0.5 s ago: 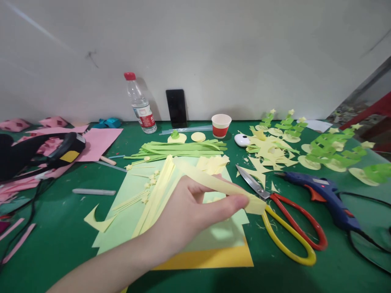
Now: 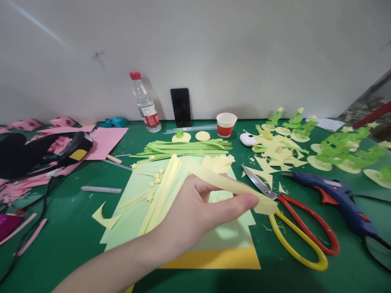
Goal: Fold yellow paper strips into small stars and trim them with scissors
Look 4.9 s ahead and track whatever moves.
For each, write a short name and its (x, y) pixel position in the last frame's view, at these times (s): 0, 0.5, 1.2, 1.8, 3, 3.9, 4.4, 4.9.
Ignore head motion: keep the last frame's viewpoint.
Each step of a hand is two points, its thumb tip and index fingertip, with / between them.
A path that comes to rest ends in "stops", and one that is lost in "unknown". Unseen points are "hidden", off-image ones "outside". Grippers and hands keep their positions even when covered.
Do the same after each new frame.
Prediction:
yellow paper strip: (239, 189) (231, 180) (246, 182) (337, 244) (261, 176) (262, 187) (266, 176) (289, 179)
left hand: (256, 198)/(268, 213) (245, 190)/(248, 204) (247, 196)/(276, 204) (252, 202)/(275, 221) (250, 198)/(254, 210) (246, 193)/(240, 223) (253, 194)/(262, 203) (252, 194)/(258, 214)

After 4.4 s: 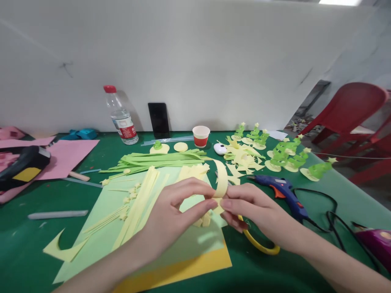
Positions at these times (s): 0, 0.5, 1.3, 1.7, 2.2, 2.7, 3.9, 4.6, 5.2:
yellow paper strip: (222, 182) (233, 183) (239, 185) (230, 183) (227, 185) (203, 182) (209, 176) (253, 212) (231, 179)
left hand: (213, 198)/(219, 204) (211, 198)/(212, 213) (215, 200)/(215, 222) (221, 202)/(218, 222) (212, 199)/(219, 213) (209, 196)/(207, 205) (213, 203)/(225, 209) (217, 205)/(225, 216) (214, 198)/(217, 212)
right hand: (214, 206)/(234, 224) (223, 215)/(228, 226) (218, 198)/(223, 229) (217, 198)/(232, 229) (215, 208)/(224, 220) (208, 209)/(225, 224) (222, 208)/(242, 240) (222, 213)/(249, 227) (222, 197)/(240, 216)

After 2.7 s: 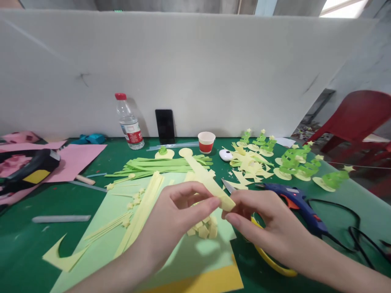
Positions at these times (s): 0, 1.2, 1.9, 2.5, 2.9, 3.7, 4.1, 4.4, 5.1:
yellow paper strip: (213, 186) (219, 181) (271, 221) (243, 184) (236, 186) (228, 187) (229, 191) (230, 181) (231, 186)
left hand: (220, 202)/(219, 212) (225, 210)/(238, 216) (229, 213)/(238, 225) (225, 205)/(229, 220) (228, 213)/(232, 211) (225, 209)/(227, 214) (226, 209)/(226, 210) (227, 207)/(227, 214) (227, 200)/(223, 198)
right hand: (219, 216)/(239, 235) (234, 216)/(262, 254) (234, 222)/(267, 239) (234, 204)/(256, 226) (234, 208)/(257, 224) (229, 212)/(245, 231) (230, 213)/(248, 231) (227, 212)/(243, 228) (230, 203)/(241, 221)

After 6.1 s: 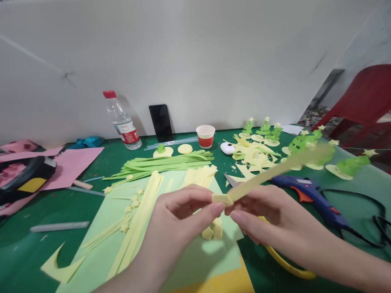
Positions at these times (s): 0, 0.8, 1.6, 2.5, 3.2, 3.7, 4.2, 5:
yellow paper strip: (254, 182) (228, 185) (214, 186) (211, 192) (206, 194) (203, 198) (259, 248) (234, 202)
left hand: (223, 206)/(224, 215) (233, 212)/(234, 221) (229, 208)/(229, 219) (233, 214)/(227, 224) (225, 201)/(220, 211) (228, 214)/(227, 215) (228, 221)/(243, 233) (231, 212)/(239, 224)
right hand: (219, 212)/(226, 227) (224, 213)/(252, 227) (227, 206)/(230, 221) (215, 217)/(264, 251) (241, 209)/(220, 205) (223, 219)/(242, 247) unknown

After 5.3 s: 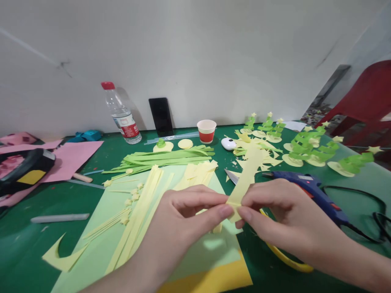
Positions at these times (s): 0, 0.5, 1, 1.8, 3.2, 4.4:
yellow paper strip: (242, 187) (232, 179) (240, 235) (232, 203) (221, 202) (258, 227)
left hand: (232, 209)/(242, 219) (228, 200)/(228, 189) (234, 209)/(228, 181) (224, 212)/(241, 234) (229, 209)/(230, 216) (228, 212)/(258, 212)
right hand: (237, 208)/(255, 236) (229, 203)/(232, 208) (247, 210)/(220, 222) (234, 220)/(245, 236) (228, 214)/(234, 215) (237, 210)/(268, 248)

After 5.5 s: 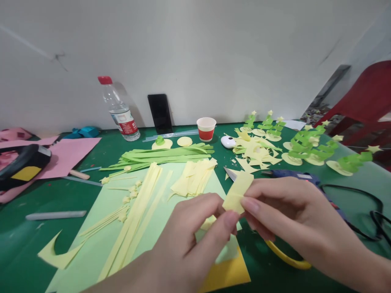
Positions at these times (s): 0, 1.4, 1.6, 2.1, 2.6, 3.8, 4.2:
yellow paper strip: (236, 195) (240, 220) (243, 222) (237, 221) (229, 211) (209, 200) (209, 207)
scissors with red and yellow handles: (263, 220) (263, 220) (263, 220) (263, 220) (263, 220) (281, 211) (255, 228)
right hand: (240, 201)/(272, 242) (227, 225)/(247, 232) (237, 223)/(258, 233) (231, 219)/(247, 228) (251, 185)/(249, 197) (264, 221)/(251, 202) (275, 240)/(243, 205)

